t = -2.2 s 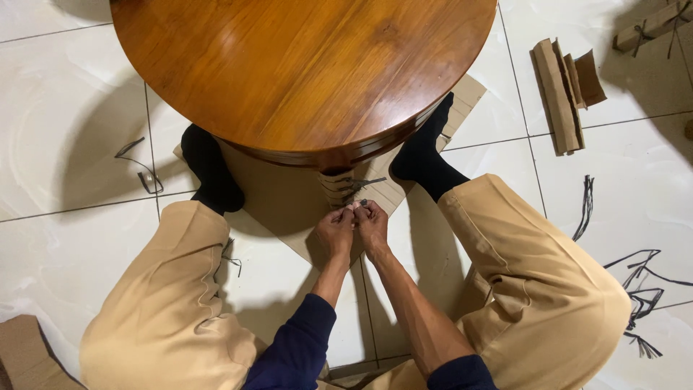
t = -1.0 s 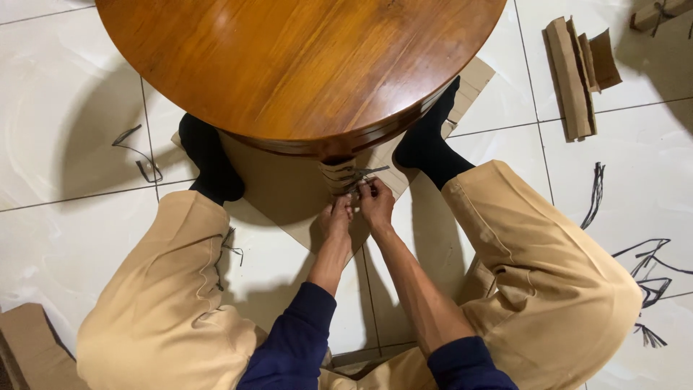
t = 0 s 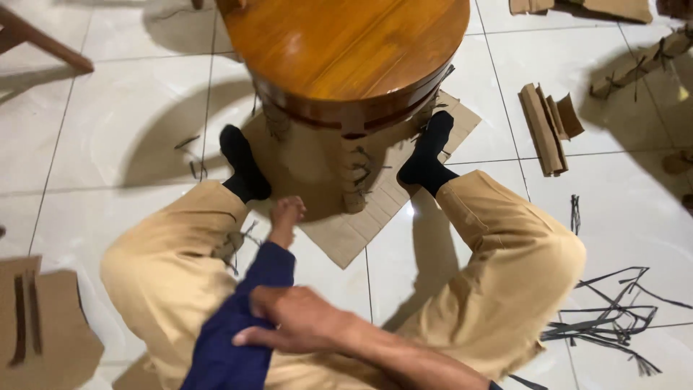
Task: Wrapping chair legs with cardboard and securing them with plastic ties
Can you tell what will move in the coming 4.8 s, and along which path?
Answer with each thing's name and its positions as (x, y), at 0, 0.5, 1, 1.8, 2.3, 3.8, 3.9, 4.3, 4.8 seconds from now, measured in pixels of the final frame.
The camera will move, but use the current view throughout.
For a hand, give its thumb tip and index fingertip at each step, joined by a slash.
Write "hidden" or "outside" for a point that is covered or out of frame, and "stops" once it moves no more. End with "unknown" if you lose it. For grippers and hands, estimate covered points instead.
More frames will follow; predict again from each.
black plastic tie: hidden (195, 272) (195, 272) (166, 260) (295, 232) (347, 220) (345, 221) (341, 222) (343, 216)
left hand: (297, 205)/(300, 200) (239, 219)/(240, 220) (189, 286)/(189, 288) (180, 242)/(179, 243) (304, 259)/(302, 257) (325, 214)/(335, 209) (335, 211)/(343, 207) (328, 230)/(332, 237) (332, 224)/(336, 227)

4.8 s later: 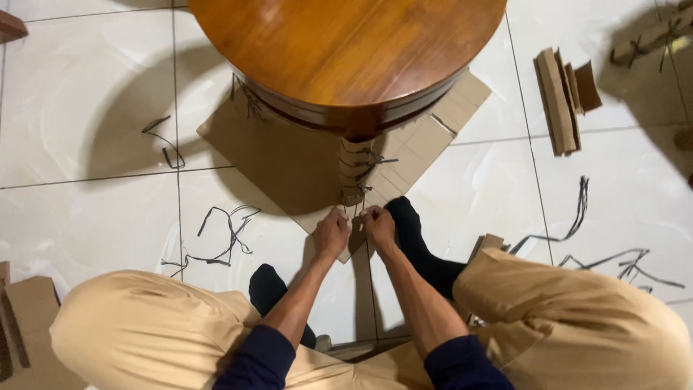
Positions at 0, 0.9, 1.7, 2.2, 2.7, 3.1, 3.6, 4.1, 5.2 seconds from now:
left hand: (343, 217)/(347, 220) (362, 219)/(363, 227) (354, 224)/(358, 224) (351, 212)/(355, 210) (354, 215)/(354, 210) (354, 229)/(356, 227) (351, 224)/(350, 224) (347, 229)/(345, 231) (354, 207)/(357, 213)
right hand: (364, 211)/(361, 214) (366, 215)/(361, 217) (368, 221)/(363, 215) (364, 211)/(367, 217) (361, 214)/(364, 214) (363, 219)/(364, 219) (378, 205)/(380, 211) (374, 191)/(375, 198) (374, 206)/(375, 215)

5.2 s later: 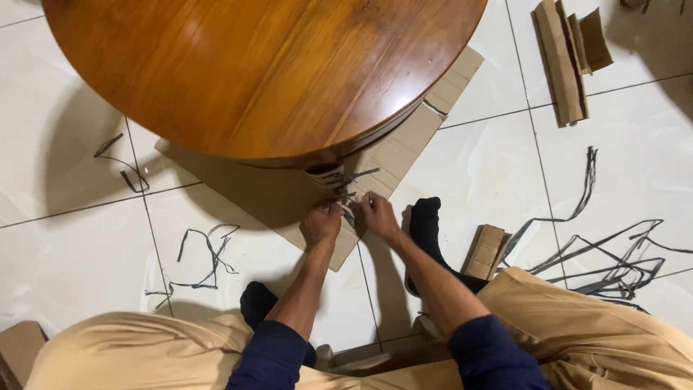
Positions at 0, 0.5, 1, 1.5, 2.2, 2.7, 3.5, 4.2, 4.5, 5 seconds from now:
left hand: (335, 205)/(340, 210) (338, 200)/(337, 205) (338, 201)/(338, 206) (335, 202)/(333, 209) (337, 201)/(332, 203) (335, 203)/(331, 206) (334, 204)/(332, 205) (305, 196)/(302, 197) (131, 126)/(132, 129) (83, 19)/outside
right hand: (358, 199)/(360, 207) (343, 213)/(342, 219) (347, 210)/(343, 214) (355, 198)/(350, 202) (344, 207)/(345, 210) (344, 199)/(341, 201) (341, 199)/(340, 204) (393, 157)/(392, 165) outside/(494, 1) outside

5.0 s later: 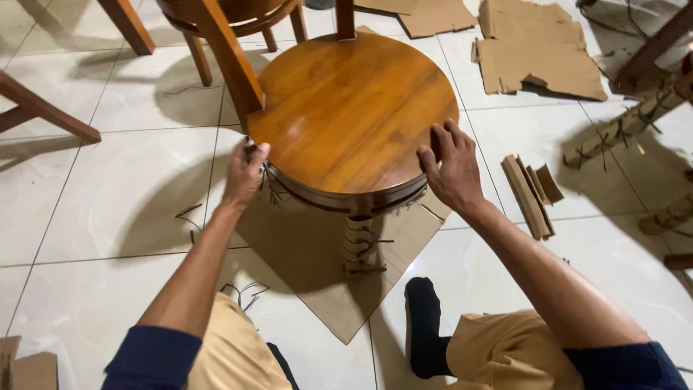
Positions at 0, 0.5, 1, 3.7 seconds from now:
round-seat wooden chair: (349, 117) (355, 117) (359, 117) (363, 120)
left hand: (266, 141)/(250, 133) (271, 143)/(255, 148) (298, 157)/(274, 152) (296, 280)/(291, 253)
right hand: (421, 146)/(435, 128) (428, 145)/(466, 129) (439, 127)/(451, 142) (511, 331)/(507, 313)

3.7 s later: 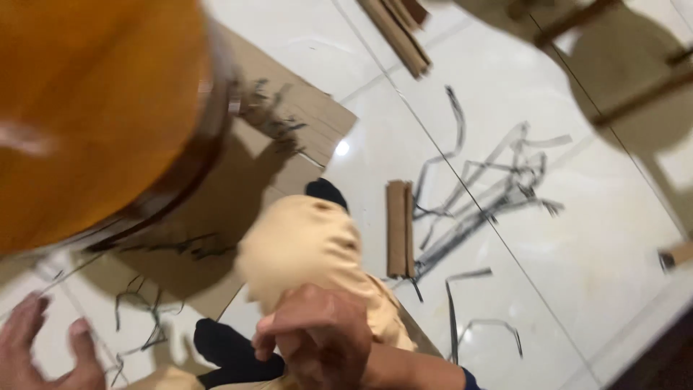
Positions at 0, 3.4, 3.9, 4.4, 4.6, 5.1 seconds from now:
large creased cardboard sheet: hidden hidden outside outside outside (24, 210)
right hand: (289, 339)/(272, 324) outside outside (124, 112)/(115, 60) (179, 40)/(171, 2) (105, 43)/outside

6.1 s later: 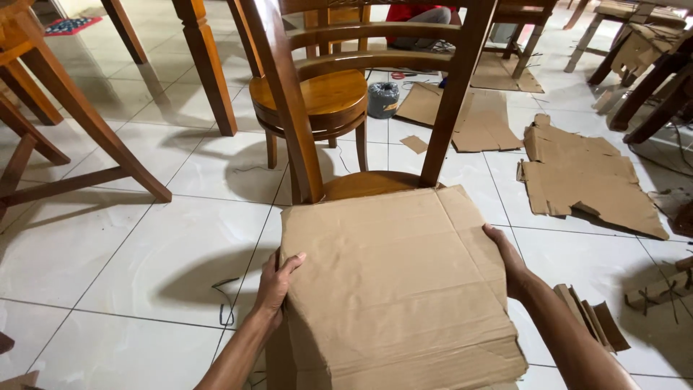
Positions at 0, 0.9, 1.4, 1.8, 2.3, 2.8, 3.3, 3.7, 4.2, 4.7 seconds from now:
large creased cardboard sheet: (398, 290) (387, 292) (390, 287) (387, 291) (391, 297) (391, 299) (392, 299) (390, 303) (392, 298) (385, 292)
left hand: (300, 257)/(303, 252) (292, 245)/(265, 216) (339, 260)/(326, 230) (337, 255)/(324, 224) (333, 241)/(322, 215) (334, 240)/(322, 214) (333, 233)/(322, 207) (336, 233)/(320, 210) (367, 260)/(345, 228) (349, 268)/(333, 235)
right hand: (489, 226)/(484, 236) (484, 249)/(493, 229) (446, 230)/(454, 210) (434, 230)/(443, 212) (410, 237)/(416, 213) (417, 221)/(418, 201) (465, 211)/(475, 194) (467, 210)/(468, 212) (467, 212)/(475, 200) (419, 275)/(420, 245)

